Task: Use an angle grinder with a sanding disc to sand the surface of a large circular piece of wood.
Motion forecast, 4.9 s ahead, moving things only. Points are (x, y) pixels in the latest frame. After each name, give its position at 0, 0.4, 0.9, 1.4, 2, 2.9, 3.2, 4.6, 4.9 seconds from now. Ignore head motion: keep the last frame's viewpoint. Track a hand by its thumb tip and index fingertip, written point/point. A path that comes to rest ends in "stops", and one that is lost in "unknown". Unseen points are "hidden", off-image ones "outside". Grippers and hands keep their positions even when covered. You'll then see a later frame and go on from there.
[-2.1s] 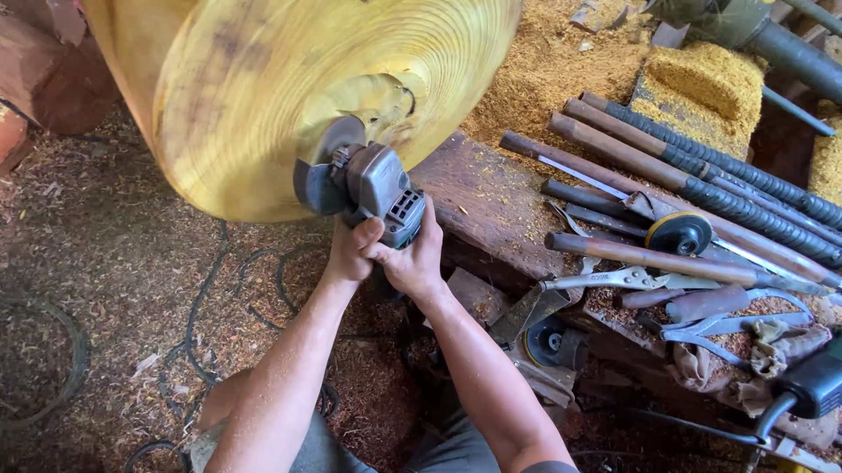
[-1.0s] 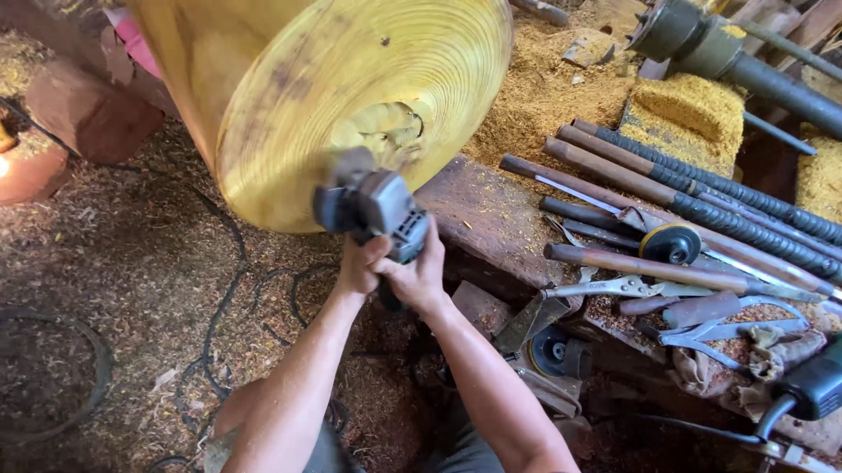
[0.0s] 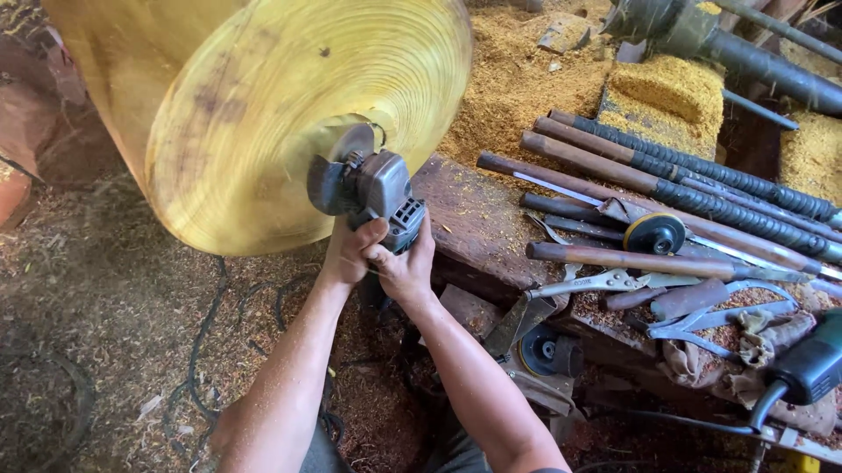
green angle grinder with metal guard: (383, 200) (386, 216) (362, 205) (395, 189) (363, 208) (348, 223) (336, 222) (304, 239) (320, 218)
left hand: (380, 223)/(375, 180) (378, 244)/(383, 204) (351, 231)/(355, 184) (392, 215)/(394, 185) (353, 235)/(360, 198) (349, 257)/(345, 209) (330, 254)/(333, 211) (303, 269)/(315, 216) (319, 249)/(325, 202)
right hand: (367, 254)/(395, 204) (369, 271)/(399, 218) (342, 266)/(376, 205) (375, 246)/(400, 203) (346, 269)/(377, 208) (345, 283)/(376, 217) (326, 289)/(361, 211) (299, 299)/(341, 212) (311, 288)/(348, 205)

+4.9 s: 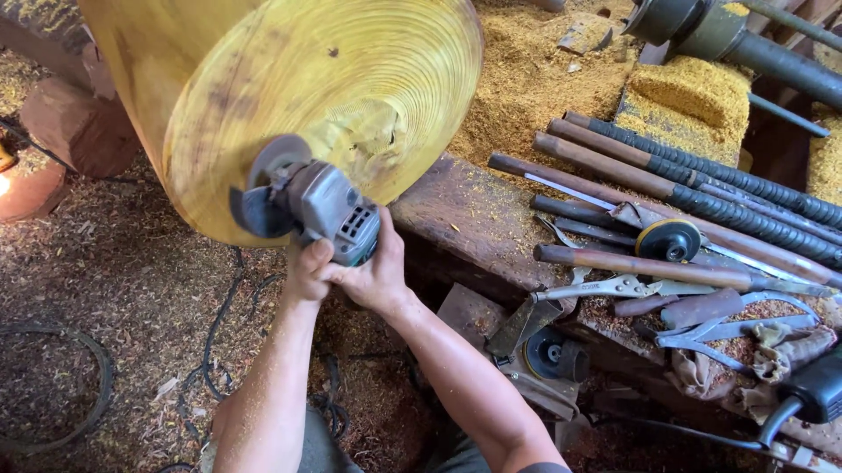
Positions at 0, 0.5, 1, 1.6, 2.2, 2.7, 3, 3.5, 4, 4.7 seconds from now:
green angle grinder with metal guard: (328, 213) (371, 235) (317, 238) (382, 194) (375, 243) (330, 234) (362, 218) (341, 250) (348, 234) (346, 243)
left hand: (325, 243)/(334, 197) (367, 262)/(370, 221) (312, 271)/(329, 228) (380, 225)/(381, 185) (369, 271)/(373, 235) (326, 264)/(336, 223) (353, 246)/(364, 217) (336, 280)/(341, 236) (341, 260)/(348, 223) (342, 267)/(347, 230)
right hand: (315, 281)/(355, 201) (357, 287)/(383, 230) (303, 295)/(347, 219) (366, 253)/(394, 201) (361, 294)/(387, 238) (317, 288)/(357, 221) (346, 272)/(378, 217) (331, 300)/(365, 236) (333, 285)/(367, 227) (333, 291)/(367, 234)

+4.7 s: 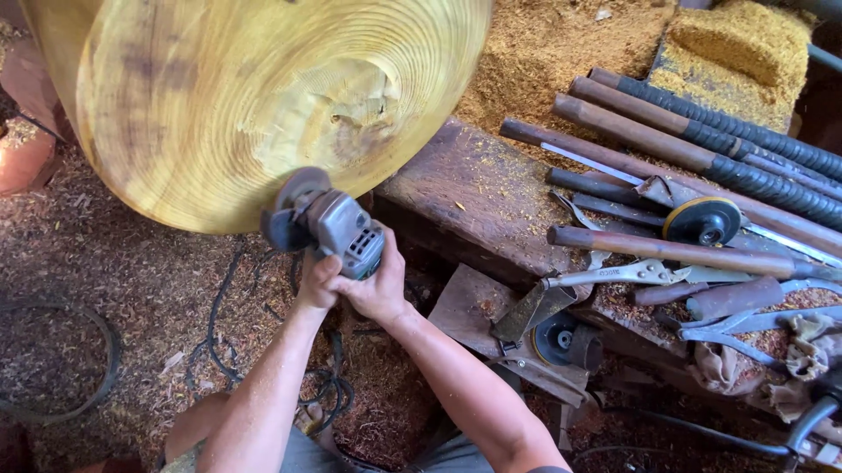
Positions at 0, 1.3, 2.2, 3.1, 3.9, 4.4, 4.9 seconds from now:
green angle grinder with metal guard: (342, 231) (402, 190) (382, 196) (380, 194) (365, 207) (379, 187) (387, 191)
left hand: (336, 258)/(345, 215) (397, 220)/(405, 192) (375, 227)/(388, 191) (372, 225)/(386, 187) (359, 237)/(372, 196) (369, 219)/(378, 173) (383, 227)/(383, 185)
right hand: (325, 287)/(365, 221) (387, 246)/(412, 198) (367, 255)/(403, 191) (361, 256)/(395, 191) (347, 261)/(394, 191) (357, 244)/(403, 181) (373, 245)/(411, 182)

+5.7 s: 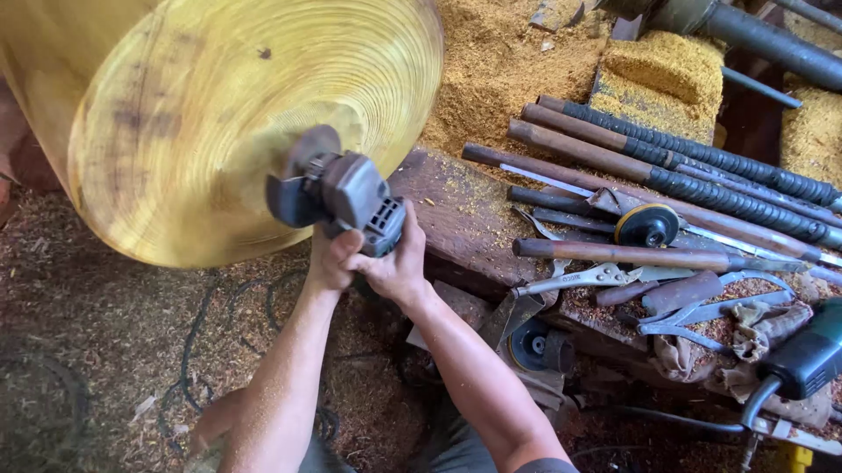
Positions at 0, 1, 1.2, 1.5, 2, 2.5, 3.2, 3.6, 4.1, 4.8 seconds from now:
green angle grinder with metal guard: (359, 200) (356, 205) (371, 191) (367, 233) (368, 221) (389, 195) (391, 185) (365, 210) (399, 189) (354, 225)
left hand: (353, 237)/(355, 183) (350, 234)/(357, 196) (366, 220)/(371, 183) (360, 261)/(369, 223) (361, 248)/(369, 216) (380, 223)/(389, 187) (384, 217)/(386, 178) (358, 239)/(372, 204) (396, 221)/(385, 179) (349, 255)/(362, 222)
right hand: (346, 263)/(380, 202) (341, 265)/(372, 209) (351, 250)/(385, 202) (351, 281)/(386, 223) (352, 275)/(386, 220) (370, 252)/(405, 200) (371, 246)/(407, 185) (350, 261)/(389, 197) (374, 249)/(406, 190) (342, 278)/(374, 220)

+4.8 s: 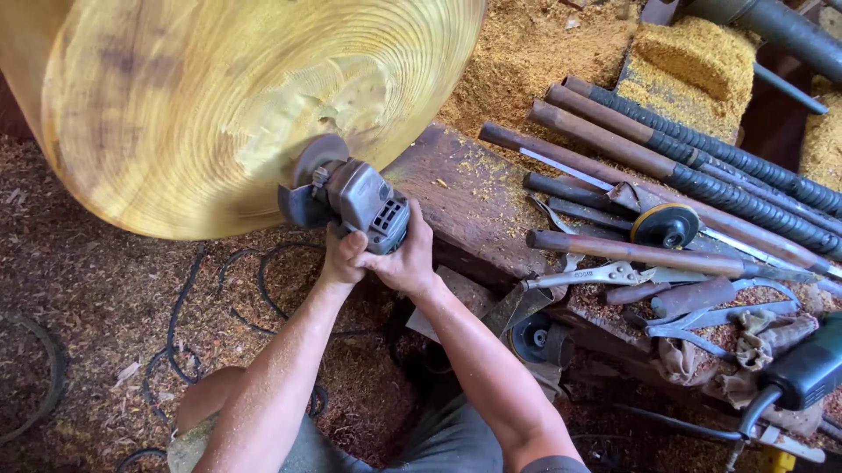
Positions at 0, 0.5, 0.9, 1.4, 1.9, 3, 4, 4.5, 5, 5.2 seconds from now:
green angle grinder with metal guard: (364, 205) (413, 170) (366, 211) (378, 187) (359, 196) (360, 195) (314, 281) (304, 244) (371, 209) (396, 250)
left hand: (357, 237)/(371, 201) (405, 208)/(406, 168) (362, 245)/(372, 199) (372, 222)/(379, 180) (350, 233)/(363, 185) (354, 229)/(369, 180) (294, 304)/(325, 260) (289, 272)/(296, 226) (363, 236)/(366, 191) (393, 271)/(394, 222)
right hand: (351, 262)/(387, 201) (389, 236)/(422, 180) (355, 263)/(392, 205) (358, 248)/(401, 177) (345, 255)/(390, 177) (343, 262)/(387, 186) (336, 338)/(342, 262) (289, 306)/(328, 229) (352, 258)/(379, 216) (379, 292)/(406, 250)

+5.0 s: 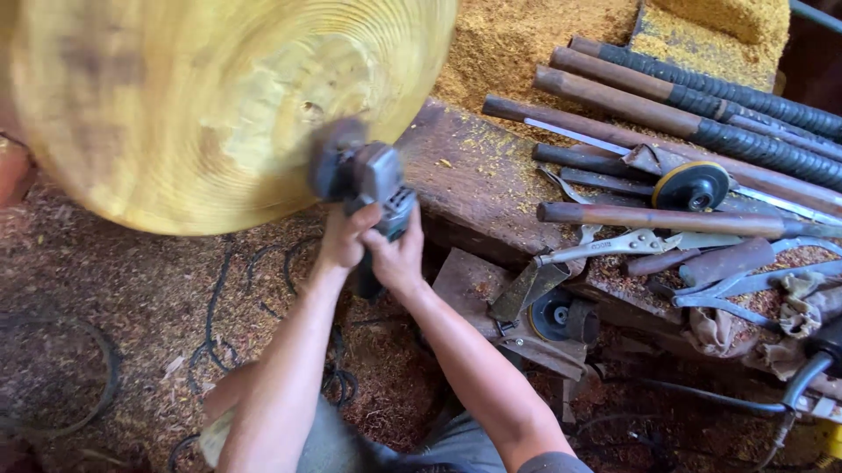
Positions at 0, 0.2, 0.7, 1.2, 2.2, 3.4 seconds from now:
green angle grinder with metal guard: (378, 191) (405, 229) (408, 236) (566, 113) (737, 93) hidden
green angle grinder with sanding pad: (829, 343) (829, 343) (829, 343) (829, 343) (818, 285) (318, 327)
left hand: (370, 215)/(374, 175) (401, 248)/(403, 202) (417, 261)/(432, 236) (573, 157)/(542, 134) (709, 154)/(742, 83) (294, 354)/(325, 335)
right hand: (362, 238)/(387, 197) (392, 272)/(417, 231) (366, 351)/(394, 298) (634, 280)/(638, 261) (782, 294)/(791, 294) (709, 391)/(722, 390)

